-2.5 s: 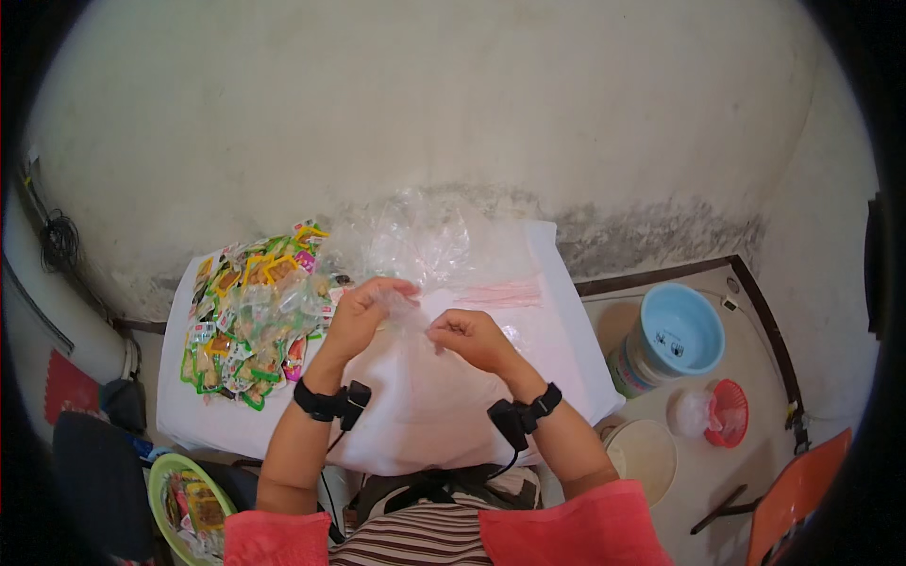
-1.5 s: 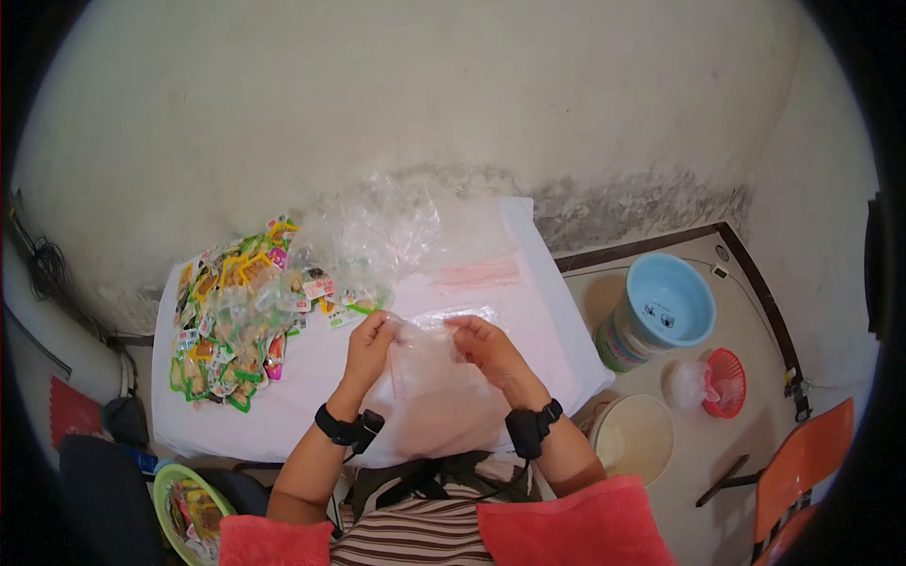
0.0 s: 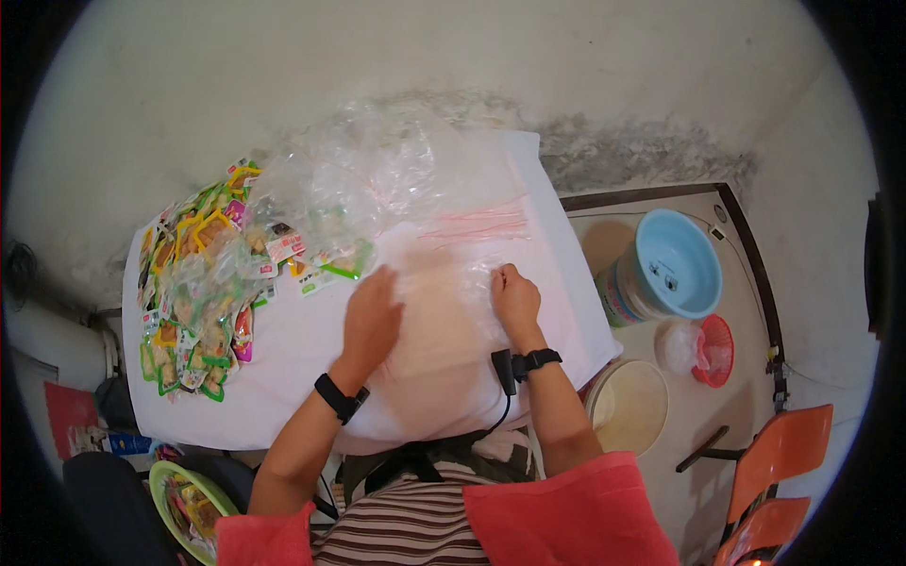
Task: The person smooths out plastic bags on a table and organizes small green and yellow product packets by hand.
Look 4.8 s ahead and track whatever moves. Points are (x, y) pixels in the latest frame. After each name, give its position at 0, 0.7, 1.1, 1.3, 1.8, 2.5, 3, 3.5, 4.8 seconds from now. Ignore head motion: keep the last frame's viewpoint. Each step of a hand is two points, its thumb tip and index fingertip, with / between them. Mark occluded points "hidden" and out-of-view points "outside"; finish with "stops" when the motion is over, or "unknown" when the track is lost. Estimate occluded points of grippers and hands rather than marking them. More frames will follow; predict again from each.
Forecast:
clear plastic zip bag: hidden hidden hidden hidden hidden (411, 179) (414, 181) (450, 301) (445, 359)
left hand: (397, 300)/(387, 274) (442, 332)/(429, 286) (442, 333)/(427, 285) unknown
right hand: (495, 269)/(502, 274) (503, 268)/(508, 270) (449, 296)/(448, 264) (488, 283)/(495, 252) (454, 331)/(467, 295) (477, 295)/(493, 264) (426, 216)/(433, 189) (549, 266)/(509, 258) (476, 349)/(475, 344)

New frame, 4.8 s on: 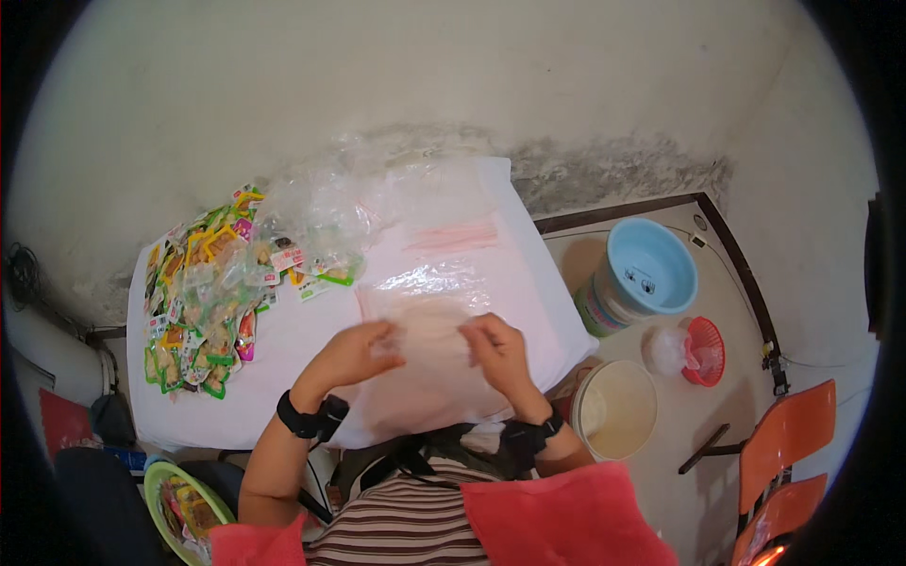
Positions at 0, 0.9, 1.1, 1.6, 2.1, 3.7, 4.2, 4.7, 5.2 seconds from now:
clear plastic zip bag: (429, 347) (427, 315) (429, 310) (433, 314) (435, 321) (454, 299) (437, 301) (433, 311) (445, 302)
left hand: (398, 346)/(395, 340) (420, 334)/(411, 298) (419, 336)/(410, 300) (422, 336)/(414, 299) (418, 335)/(409, 297) (460, 294)/(468, 265) (429, 313)/(426, 280) (398, 329)/(381, 290) (425, 224)/(407, 177)
right hand: (455, 335)/(454, 331) (481, 283)/(485, 287) (418, 319)/(415, 291) (469, 293)/(487, 265) (458, 334)/(470, 301) (474, 323)/(484, 297) (449, 316)/(460, 284) (445, 324)/(462, 277) (471, 319)/(498, 287)

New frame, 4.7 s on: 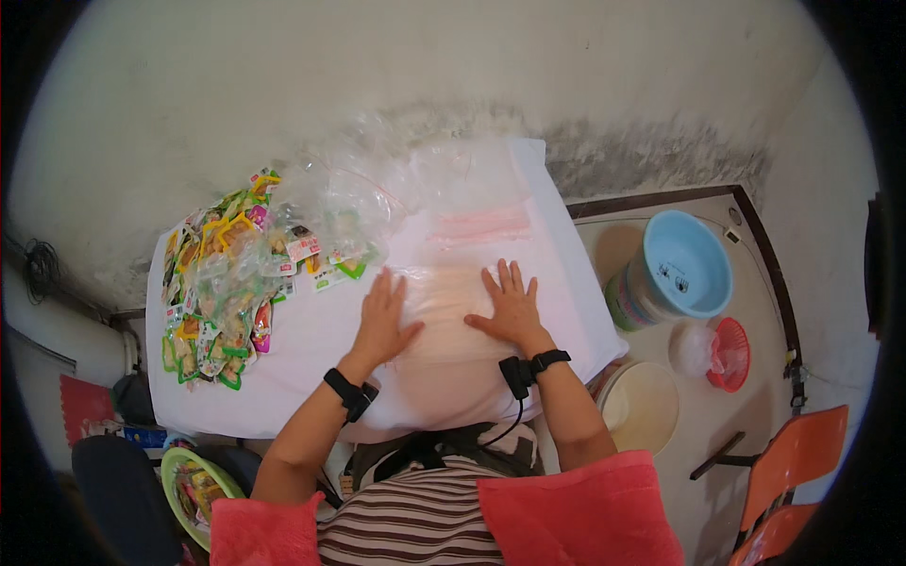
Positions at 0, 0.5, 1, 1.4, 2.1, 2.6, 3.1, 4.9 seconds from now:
clear plastic zip bag: (453, 311) (466, 304) (466, 304) (453, 309) (462, 319) (536, 288) (460, 172) (477, 190)
stack of flattened clear zip bags: (453, 311) (453, 311) (453, 311) (453, 311) (460, 320) (530, 290) (459, 176) (477, 193)
clear plastic zip bag: (418, 177) (415, 174) (364, 137) (342, 178) (342, 178) (342, 178) (342, 178) (319, 244)
left hand: (417, 322)/(399, 280) (447, 211)/(428, 161) (317, 129)/(321, 117) (302, 275)/(287, 239) (432, 303)/(424, 290) (481, 292)/(487, 286) (430, 182)/(419, 172) (290, 269)/(291, 261)
right hand: (466, 317)/(486, 268) (495, 313)/(524, 280) (501, 320)/(529, 287) (503, 317)/(528, 309) (518, 293)/(551, 265) (524, 327)/(564, 303) (502, 173)/(512, 156) (441, 282)/(454, 245)

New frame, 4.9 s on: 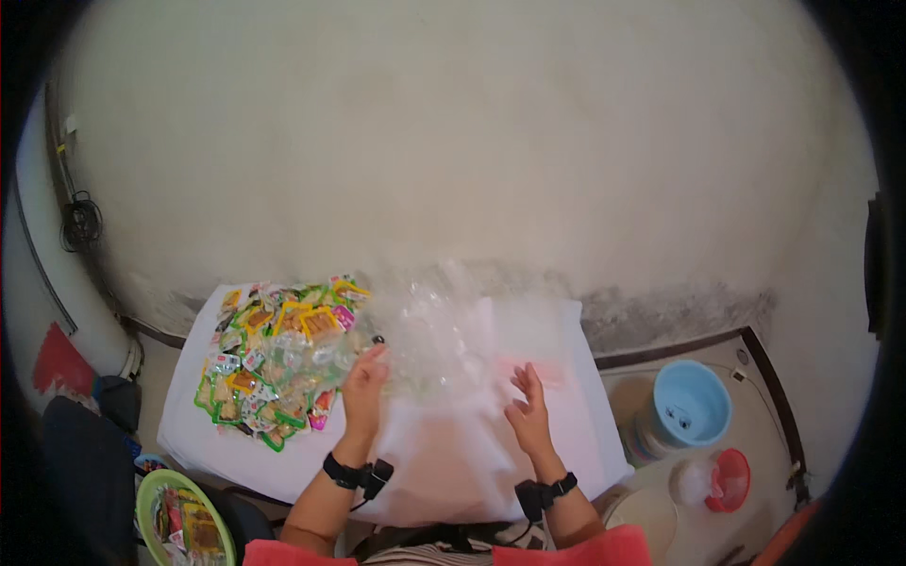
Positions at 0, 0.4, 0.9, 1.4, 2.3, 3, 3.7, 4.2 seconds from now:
clear plastic zip bag: (425, 354) (476, 445) (499, 453) (494, 450) (512, 448) (532, 432) (545, 432) (537, 427)
left hand: (381, 366)/(382, 361) (459, 443)/(452, 427) (426, 406)/(427, 411) (445, 445)/(436, 421) (447, 450)/(438, 423) (511, 398)/(507, 386) (529, 392)/(525, 390) (486, 439)/(491, 415)
right hand: (502, 401)/(514, 375) (500, 424)/(501, 420) (550, 424)/(546, 430) (537, 419)/(541, 423) (548, 464)/(551, 468) (536, 453)/(540, 451) (557, 453)/(557, 454) (557, 443)/(563, 437)

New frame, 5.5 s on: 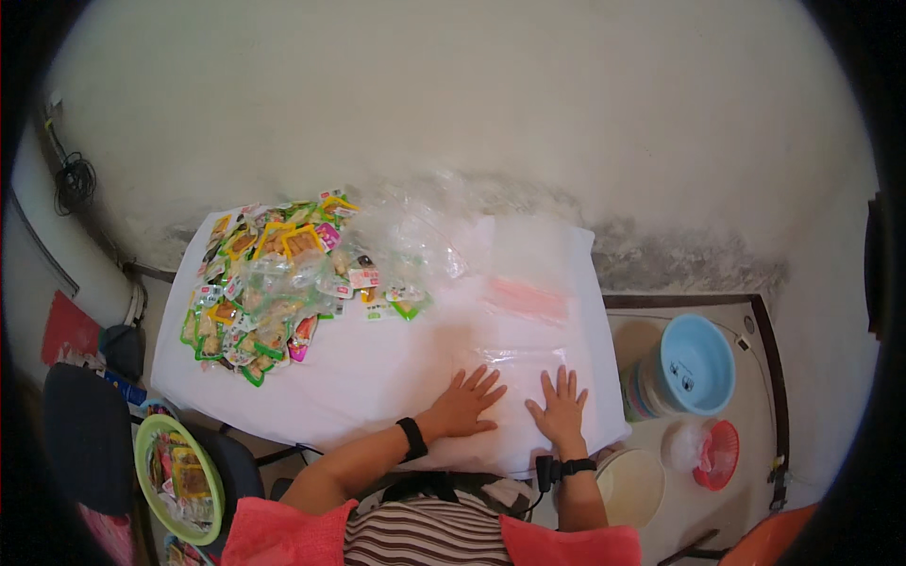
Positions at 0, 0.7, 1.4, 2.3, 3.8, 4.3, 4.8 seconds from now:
clear plastic zip bag: (396, 269) (388, 277) (418, 361) (416, 383) (383, 371) (373, 374) (373, 378)
left hand: (493, 422)/(502, 384) (388, 303)/(384, 293) (351, 351)/(364, 345) (366, 329)/(380, 321) (344, 354)/(337, 328) (372, 381)/(362, 346) (328, 396)/(316, 367)
right hand: (526, 402)/(543, 372) (527, 388)/(554, 358) (473, 352)/(470, 355) (450, 355)/(468, 325) (423, 346)/(434, 332) (392, 361)/(389, 336) (422, 400)/(431, 364)

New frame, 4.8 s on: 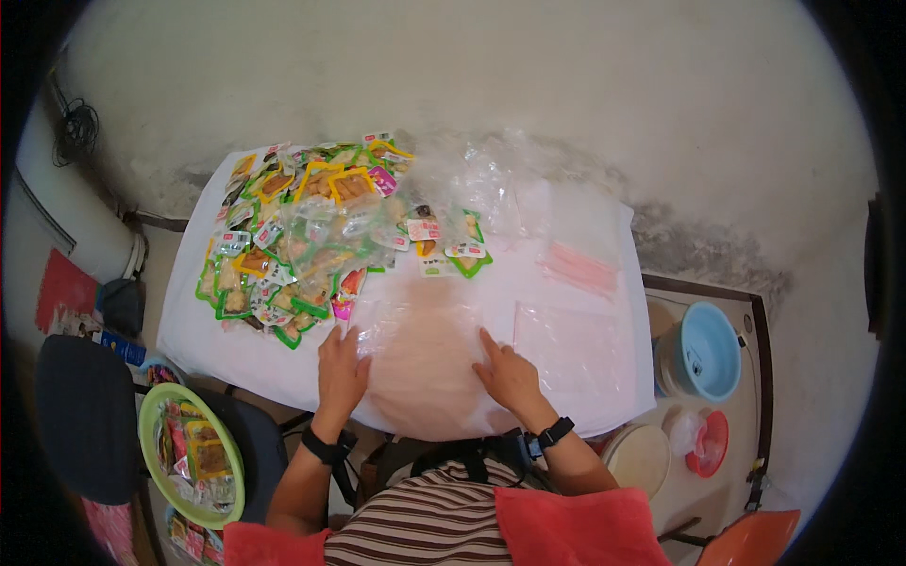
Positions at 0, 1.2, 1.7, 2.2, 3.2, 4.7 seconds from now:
clear plastic zip bag: (422, 340) (555, 353) (555, 348) (551, 349) (556, 353) (589, 358)
clear plastic zip bag: (323, 235) (323, 235) (323, 235) (323, 235) (323, 235) (452, 300)
left hand: (369, 359)/(359, 327) (523, 346)/(531, 313) unknown
right hand: (474, 365)/(484, 327) (601, 366)/(601, 353) (535, 333)/(544, 306) (597, 334)/(615, 316) (575, 356)/(593, 329) (490, 331)/(518, 287)

